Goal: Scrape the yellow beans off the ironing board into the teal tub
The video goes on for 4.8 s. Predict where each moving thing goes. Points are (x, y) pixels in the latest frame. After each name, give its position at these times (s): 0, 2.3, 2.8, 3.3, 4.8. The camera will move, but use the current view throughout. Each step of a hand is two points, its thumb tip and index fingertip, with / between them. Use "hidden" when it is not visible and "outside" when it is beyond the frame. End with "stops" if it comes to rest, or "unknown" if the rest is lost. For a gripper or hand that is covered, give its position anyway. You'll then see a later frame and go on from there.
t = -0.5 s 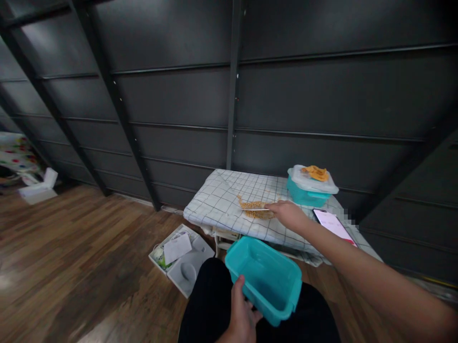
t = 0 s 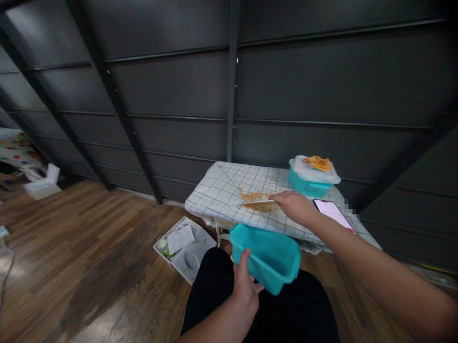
open teal plastic tub: (266, 257) hidden hidden hidden (267, 248)
white slotted plastic scraper: (259, 203) (281, 214) (268, 194) (239, 199) (272, 198)
yellow beans: (258, 202) (258, 206) (257, 206) (259, 209) (264, 212)
right hand: (280, 202)/(268, 199) (288, 207)/(287, 205) (280, 198)/(277, 191) (251, 191)/(242, 196) (285, 196)/(278, 192)

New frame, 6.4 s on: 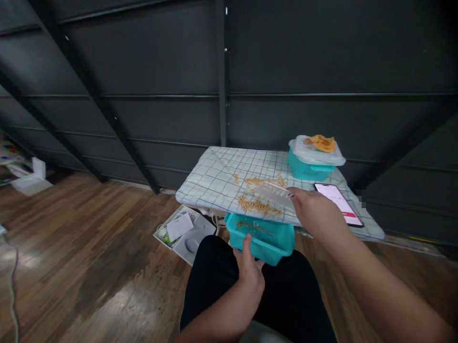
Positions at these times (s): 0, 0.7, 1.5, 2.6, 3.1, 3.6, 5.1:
white slotted plastic scraper: (273, 194) (277, 208) (235, 192) (255, 211) (260, 198) (264, 207) (258, 171)
yellow beans: (258, 204) (255, 205) (250, 204) (258, 201) (261, 207) (251, 228) (246, 229)
left hand: (246, 235)/(241, 232) (246, 234)/(240, 232) (244, 234)/(238, 232) (241, 233)/(240, 232) (241, 232)/(241, 232) (242, 231)/(239, 230) (235, 236)/(233, 235)
right hand: (295, 198)/(288, 191) (298, 217)/(288, 203) (255, 191)/(246, 187) (279, 202)/(266, 203) (290, 206)/(275, 198) (286, 208)/(272, 199) (273, 165)/(266, 164)

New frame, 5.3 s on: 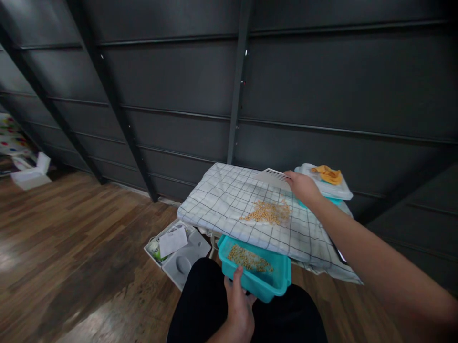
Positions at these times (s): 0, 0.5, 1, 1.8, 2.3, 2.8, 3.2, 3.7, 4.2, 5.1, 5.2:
open teal plastic tub: (255, 268) (257, 271) (256, 271) (256, 272) (256, 270) (263, 273) (266, 273) (266, 271) (264, 271) (272, 277) (272, 277)
white slotted plastic scraper: (274, 178) (265, 184) (249, 200) (247, 219) (251, 230) (254, 242) (260, 246) (260, 239) (260, 247) (278, 217) (276, 219)
yellow beans: (250, 258) (250, 262) (248, 265) (250, 267) (250, 263) (257, 266) (260, 266) (259, 264) (258, 265) (265, 268) (265, 268)
left hand: (237, 266)/(235, 263) (238, 269)/(234, 267) (236, 273)/(233, 268) (238, 273)/(233, 267) (240, 268)/(235, 264) (247, 271)/(240, 264) (251, 269)/(243, 262) (251, 266)/(245, 261) (248, 268)/(240, 263) (255, 273)/(248, 269) (255, 273)/(248, 268)
right hand: (287, 179)/(284, 176) (279, 185)/(274, 183) (264, 198)/(259, 196) (268, 214)/(258, 213) (271, 222)/(260, 223) (276, 234)/(264, 236) (282, 236)/(269, 239) (284, 231)/(272, 233) (281, 234)/(270, 238) (297, 221)/(288, 213) (296, 223)/(286, 214)

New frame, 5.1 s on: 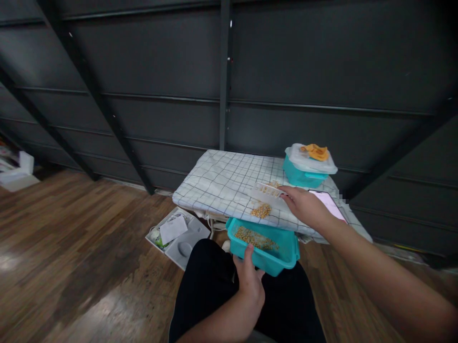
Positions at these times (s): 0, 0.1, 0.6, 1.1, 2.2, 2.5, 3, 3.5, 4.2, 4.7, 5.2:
white slotted plastic scraper: (267, 193) (266, 195) (265, 211) (253, 208) (276, 211) (270, 220) (268, 192) (259, 201) (261, 208) (239, 202) (251, 212)
right hand: (284, 195)/(277, 189) (283, 197)/(275, 191) (283, 211)/(273, 205) (271, 206)/(261, 205) (299, 218)/(287, 211) (299, 229)/(284, 222) (286, 194)/(278, 189) (282, 203)/(272, 200) (282, 213)/(269, 205) (262, 202)/(251, 200) (272, 206)/(259, 207)

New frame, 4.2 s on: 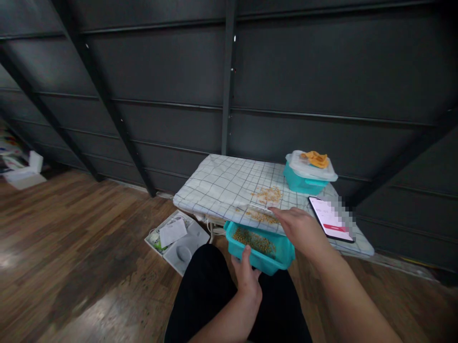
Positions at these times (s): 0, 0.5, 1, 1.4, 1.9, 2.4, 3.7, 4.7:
white slotted plastic scraper: (260, 212) (238, 206) (250, 217) (259, 219) (282, 208) (264, 214) (256, 228) (264, 193)
right hand: (281, 218)/(269, 210) (261, 207)/(250, 204) (271, 211)/(258, 211) (283, 210)/(271, 212) (301, 212)/(293, 207) (280, 221)/(272, 219) (279, 237)/(267, 236) (279, 192)/(275, 193)

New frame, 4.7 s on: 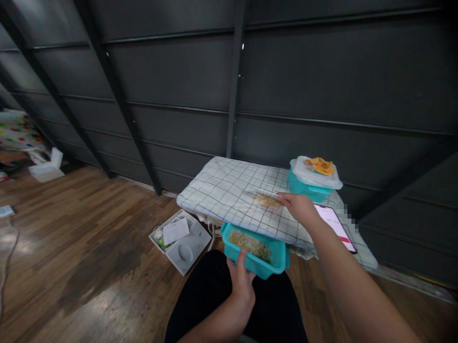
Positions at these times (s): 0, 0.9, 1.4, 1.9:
white slotted plastic scraper: (265, 197) (252, 200) (242, 208) (250, 215)
right hand: (280, 198)/(276, 198) (265, 199)/(258, 198) (260, 198)/(251, 200) (269, 203)/(260, 206)

